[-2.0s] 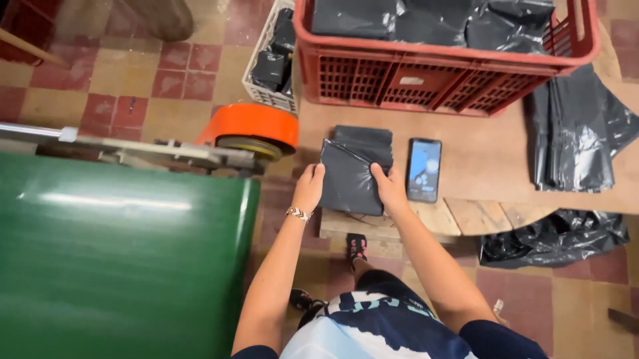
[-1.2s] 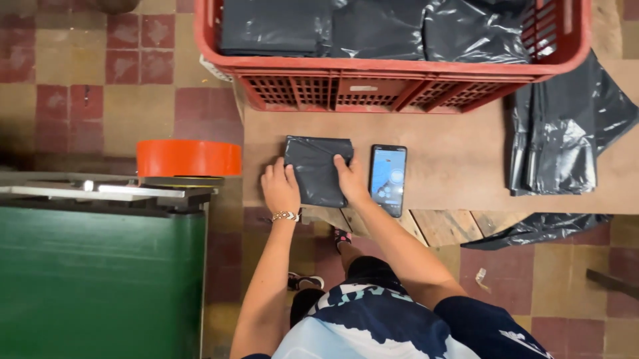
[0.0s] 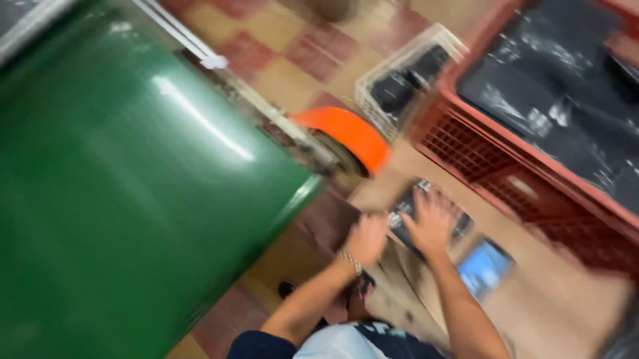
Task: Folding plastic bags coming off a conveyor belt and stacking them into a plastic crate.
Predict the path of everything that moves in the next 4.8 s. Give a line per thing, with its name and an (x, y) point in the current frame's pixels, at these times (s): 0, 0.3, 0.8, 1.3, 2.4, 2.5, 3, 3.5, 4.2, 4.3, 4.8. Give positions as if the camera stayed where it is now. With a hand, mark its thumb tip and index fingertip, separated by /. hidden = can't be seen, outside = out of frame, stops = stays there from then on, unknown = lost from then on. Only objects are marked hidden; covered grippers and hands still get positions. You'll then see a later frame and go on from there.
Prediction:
folded black plastic bag bundle: (429, 214) (437, 210) (444, 211) stops
black plastic bag: hidden outside outside (128, 209) (141, 208) (157, 193) (161, 191) (131, 208) (138, 212) (147, 212) (158, 211)
left hand: (384, 239)/(386, 215) (281, 303)/(282, 293) (200, 339)/(184, 323) (213, 311)/(188, 289) (66, 212)/(69, 216) (74, 190)/(80, 194) (102, 191)/(78, 187) (73, 223)/(118, 204) (164, 211)/(141, 195) (166, 219)/(139, 204) (171, 261)/(167, 252)
right hand: (401, 213)/(417, 186) (395, 215)/(417, 195) (199, 314)/(184, 282) (239, 220)/(249, 192) (160, 114)/(170, 147) (152, 109)/(161, 141) (172, 147)/(160, 119) (172, 171)/(158, 171) (136, 220)/(122, 196) (149, 218)/(138, 189) (178, 257)/(151, 242)

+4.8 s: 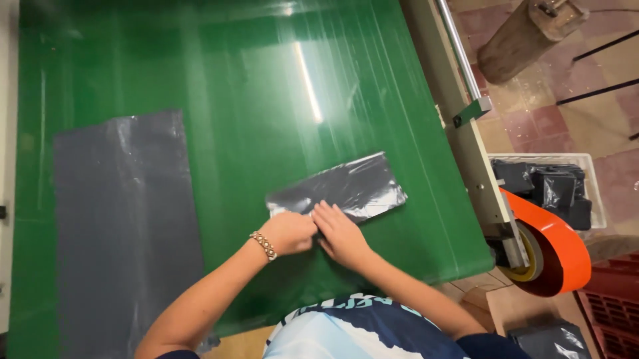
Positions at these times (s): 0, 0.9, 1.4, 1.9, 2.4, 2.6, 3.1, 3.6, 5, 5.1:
black plastic bag: (337, 192) (355, 194) stops
black plastic bag: (128, 237) (128, 237) (125, 234) (102, 224) (152, 176) (150, 173) (142, 173) (130, 201) (182, 214) (178, 214)
left hand: (309, 238)/(310, 228) (309, 217)/(290, 207) (194, 254)/(171, 231) (55, 224)/(103, 234) (80, 167)/(80, 165) (72, 165)/(71, 163) (60, 160)/(104, 161) (59, 221)/(33, 202) (141, 208)/(129, 205) (137, 210)/(128, 205)
right hand: (322, 241)/(312, 214) (380, 234)/(386, 223) (199, 350)/(162, 353) (150, 284)/(143, 279) (153, 114)/(169, 114) (157, 125)/(170, 100) (155, 127)/(155, 116) (180, 210)/(165, 207) (187, 227)/(186, 229) (178, 229)/(179, 231)

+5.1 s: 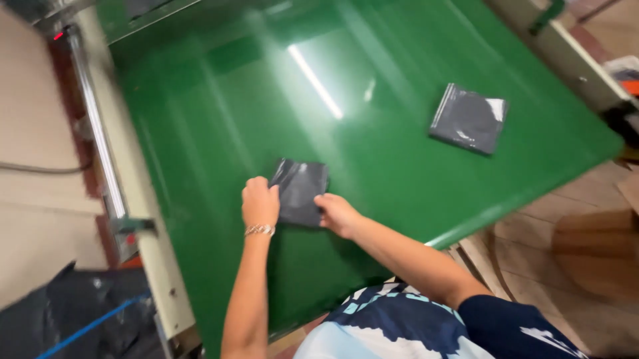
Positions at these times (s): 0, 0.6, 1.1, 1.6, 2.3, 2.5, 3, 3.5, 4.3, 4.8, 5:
black plastic bag: (300, 192) (462, 117) (462, 122) (566, 124) outside outside outside outside outside stops
left hand: (275, 188)/(267, 186) (444, 103)/(428, 106) (447, 110)/(430, 99) (555, 121)/(557, 110) outside outside outside outside outside (542, 229)/(540, 213) (476, 219)/(470, 204)
right hand: (312, 199)/(313, 201) (486, 120)/(505, 96) (486, 123)/(506, 98) (577, 130)/(627, 87) outside outside outside outside outside (579, 233)/(576, 224) (527, 216)/(524, 208)

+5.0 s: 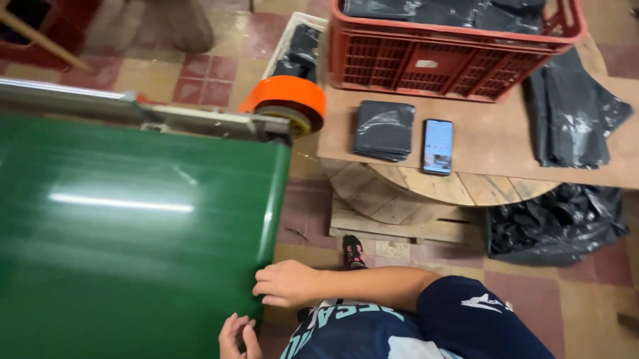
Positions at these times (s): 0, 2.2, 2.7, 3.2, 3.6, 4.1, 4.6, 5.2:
black plastic bag: hidden outside outside outside (110, 302) (42, 319) (142, 259) (114, 271)

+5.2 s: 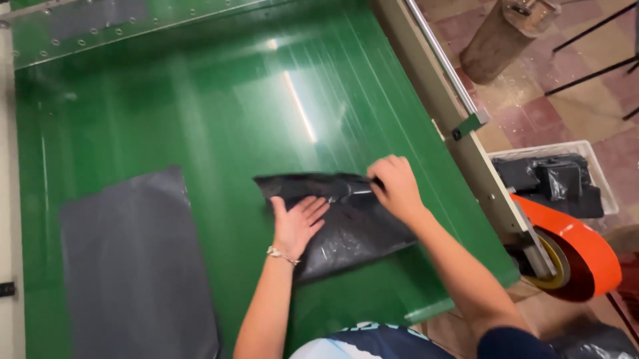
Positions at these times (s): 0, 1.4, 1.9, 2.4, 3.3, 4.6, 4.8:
black plastic bag: (339, 221) (346, 244) (370, 244) (359, 244) stops
black plastic bag: (138, 269) (138, 269) (138, 269) (138, 269) outside (126, 245) (123, 245)
left hand: (273, 196)/(315, 195) (315, 287)/(310, 283) (350, 232)/(338, 237) (287, 316)/(267, 315) outside (83, 246)/(79, 241) (70, 244)/(68, 240)
right hand: (372, 185)/(371, 176) (331, 296)/(319, 268) (391, 248)/(380, 248) (381, 293)/(382, 286) outside (157, 189)/(166, 185) (159, 185)/(166, 172)

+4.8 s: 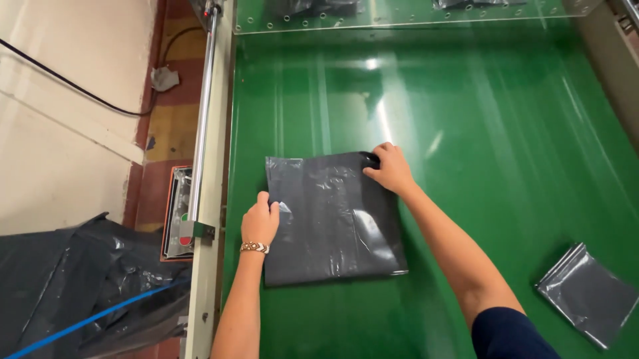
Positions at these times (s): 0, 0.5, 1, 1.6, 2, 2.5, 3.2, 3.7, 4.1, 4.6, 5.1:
black plastic bag: (334, 219) (334, 217) (332, 239) (330, 244) (339, 254) (358, 256) (393, 276) (581, 297) (570, 278) (625, 305) outside
left hand: (277, 205)/(270, 200) (267, 191)/(299, 203) (276, 231)/(257, 215) (290, 287)/(282, 251) (312, 313)/(304, 310) (336, 240)/(329, 241) (377, 275)/(374, 266) (565, 267)/(563, 256) (549, 250)/(544, 242) (618, 286)/(617, 271) outside
right hand: (366, 170)/(373, 159) (368, 176)/(366, 167) (381, 265)/(378, 254) (376, 235)/(388, 203) (313, 309)/(312, 287) (376, 265)/(366, 265) (399, 289)/(414, 272) (601, 308)/(638, 296) (592, 292)/(620, 279) outside outside

